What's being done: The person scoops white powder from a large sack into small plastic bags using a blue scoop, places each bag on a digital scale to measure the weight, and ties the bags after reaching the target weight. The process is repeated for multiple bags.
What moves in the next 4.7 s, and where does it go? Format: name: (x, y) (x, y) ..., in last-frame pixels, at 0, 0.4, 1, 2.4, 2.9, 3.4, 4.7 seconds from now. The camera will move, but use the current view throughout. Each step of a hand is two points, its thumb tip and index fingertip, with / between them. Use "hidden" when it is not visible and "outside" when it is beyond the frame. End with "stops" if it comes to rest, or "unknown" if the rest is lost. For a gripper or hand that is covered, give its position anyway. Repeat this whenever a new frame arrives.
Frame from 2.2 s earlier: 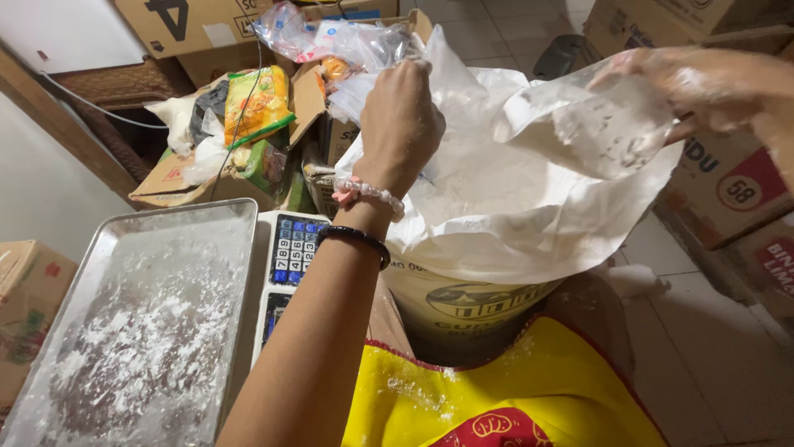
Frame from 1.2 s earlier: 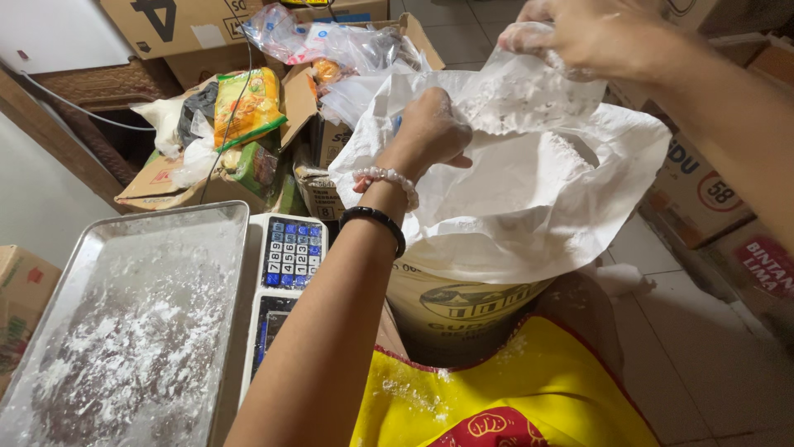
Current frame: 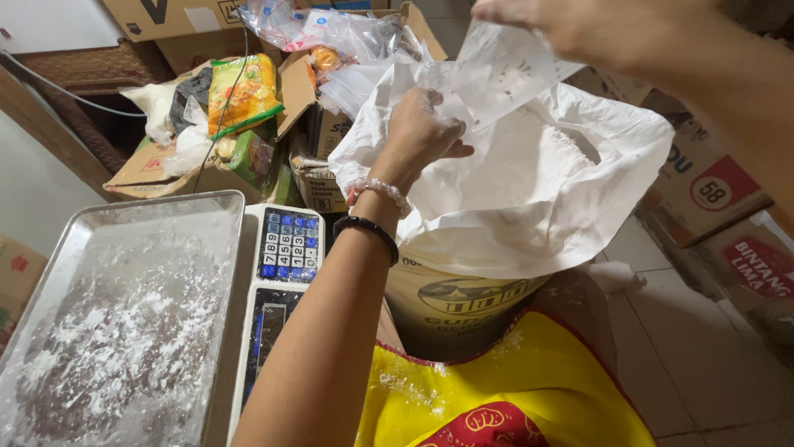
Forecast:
small clear plastic bag: (452, 143) (439, 154) (440, 152) (439, 167) (433, 172) (432, 172) (443, 162)
clear plastic scoop: (506, 68) (539, 107) (495, 190) hidden (487, 80) (469, 80) hidden
left hand: (456, 125)/(442, 98) (432, 135)/(421, 108) (427, 146)/(416, 114) (442, 142)/(432, 147) (436, 140)/(426, 132) (436, 141)/(428, 138) (429, 139)/(424, 145)
right hand: (498, 18)/(504, 26) (536, 164)/(518, 139) (485, 190)/(484, 183) unknown

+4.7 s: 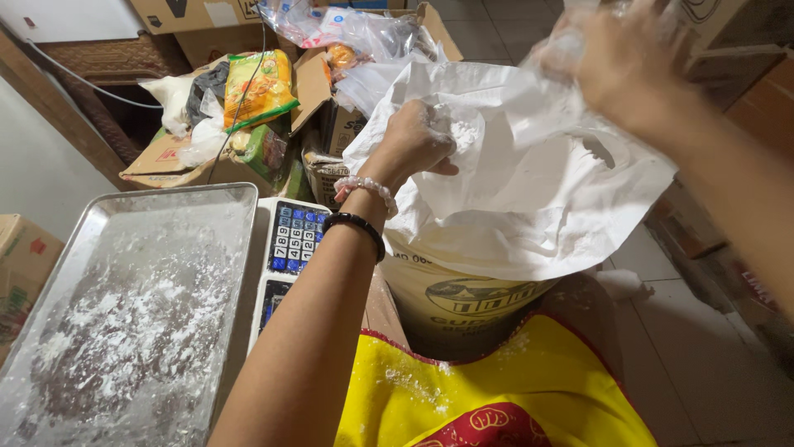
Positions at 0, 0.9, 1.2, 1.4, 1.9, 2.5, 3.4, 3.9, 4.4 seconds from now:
small clear plastic bag: (464, 159) (459, 158) (457, 152) (463, 156) (470, 156) (473, 145) (451, 123) (415, 54) (201, 120)
left hand: (452, 135)/(446, 141) (459, 133)/(440, 101) (463, 101)/(444, 128) (456, 100)/(451, 128) (463, 97)/(466, 101) (450, 92)/(439, 87) outside/(432, 7) unknown

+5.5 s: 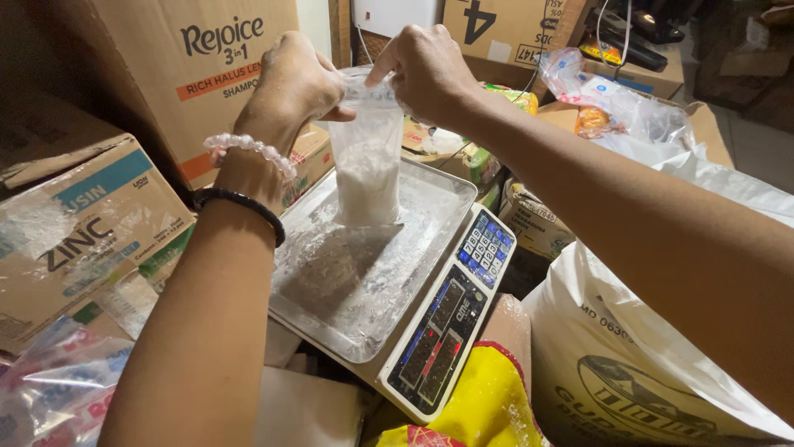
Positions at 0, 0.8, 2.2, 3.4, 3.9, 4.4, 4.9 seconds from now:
blue plastic spoon: hidden hidden hidden (700, 262) (771, 246) outside (752, 221)
left hand: (344, 89)/(342, 92) (337, 69)/(340, 67) (548, 137)/(556, 119) (685, 250)/(697, 214) (695, 257)/(718, 235) (689, 231)/(711, 216) (629, 198)/(653, 173)
right hand: (406, 80)/(372, 84) (370, 92)/(362, 82) (551, 123)/(548, 110) (714, 276)/(719, 273) outside outside outside

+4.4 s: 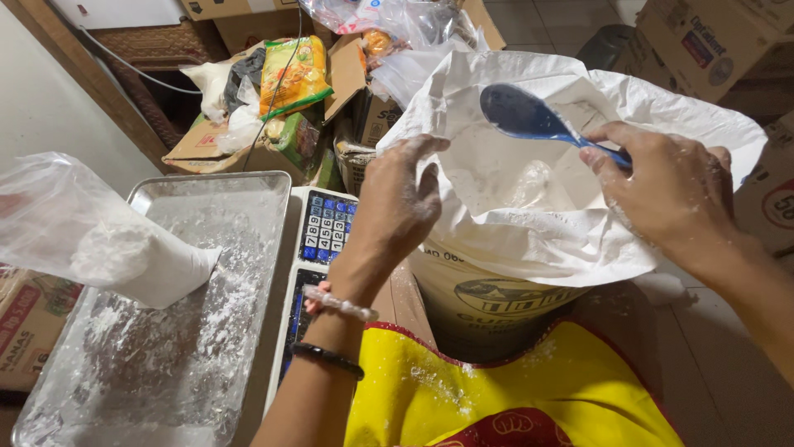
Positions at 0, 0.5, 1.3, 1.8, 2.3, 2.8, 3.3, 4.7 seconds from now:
blue plastic spoon: (546, 124) (479, 130) (152, 165) outside outside outside outside outside
left hand: (433, 166)/(446, 140) (361, 161)/(373, 122) (85, 208)/(110, 163) outside outside outside outside outside
right hand: (590, 160)/(594, 144) (537, 157)/(541, 152) (258, 142)/(277, 132) outside outside outside outside (21, 115)/(79, 88)

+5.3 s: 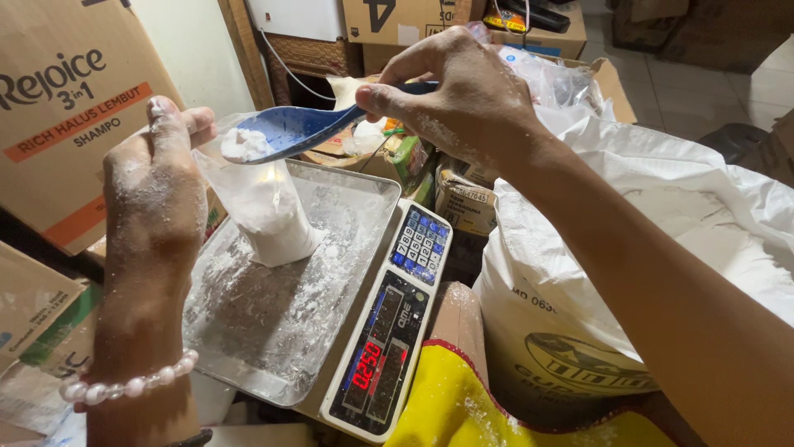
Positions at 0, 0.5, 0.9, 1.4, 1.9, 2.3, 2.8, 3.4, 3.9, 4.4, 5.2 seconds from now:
small clear plastic bag: (263, 205) (263, 205) (263, 205) (263, 205) (263, 205) (263, 205) (263, 205) (239, 199) (242, 199) (245, 219) (266, 232)
blue plastic spoon: (316, 124) (425, 133) (604, 149) (670, 203) (576, 222) (580, 214) (585, 203) stops
left hand: (158, 100)/(208, 119) (287, 93)/(321, 115) (466, 122)/(479, 144) (606, 161)/(585, 180) (608, 183)/(581, 211) (589, 176)/(577, 178) (410, 147)/(410, 145) (181, 143)/(152, 140) (170, 146)/(165, 145) (164, 176)/(170, 175) (206, 223)/(198, 173)
right hand: (358, 103)/(378, 98) (477, 122)/(491, 119) (666, 147)/(664, 156) (709, 212)/(720, 207) (598, 217)/(600, 220) (572, 217)/(577, 196) (396, 192)/(398, 182) (209, 139)/(263, 150) (261, 120)/(260, 123) (266, 135)/(248, 139) (214, 231)/(228, 213)

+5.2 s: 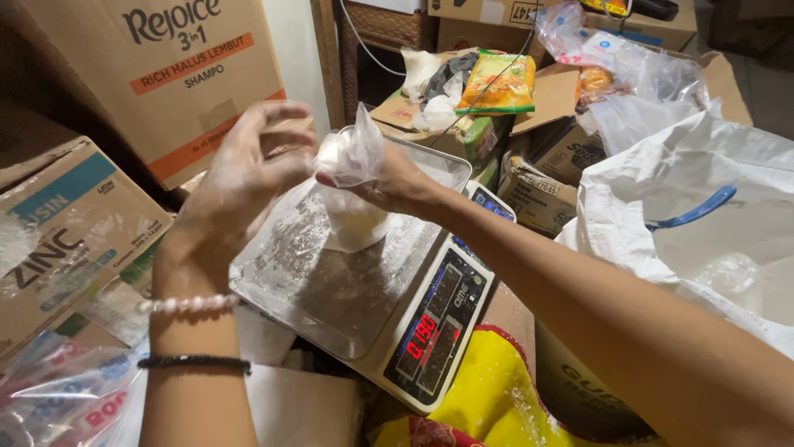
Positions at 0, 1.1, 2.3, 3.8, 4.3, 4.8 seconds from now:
small clear plastic bag: (354, 192) (363, 213) (357, 235) (340, 220) (359, 214) (366, 190)
left hand: (325, 172)/(319, 125) (357, 164)/(331, 166) (334, 153)/(341, 182) (351, 165)/(357, 171) (353, 172)/(377, 152) (325, 145)/(323, 155)
right hand: (320, 183)/(328, 168) (342, 145)/(330, 168) (334, 168)/(321, 205) (353, 129)/(358, 133) (367, 143)/(359, 143) (352, 120)/(343, 132)

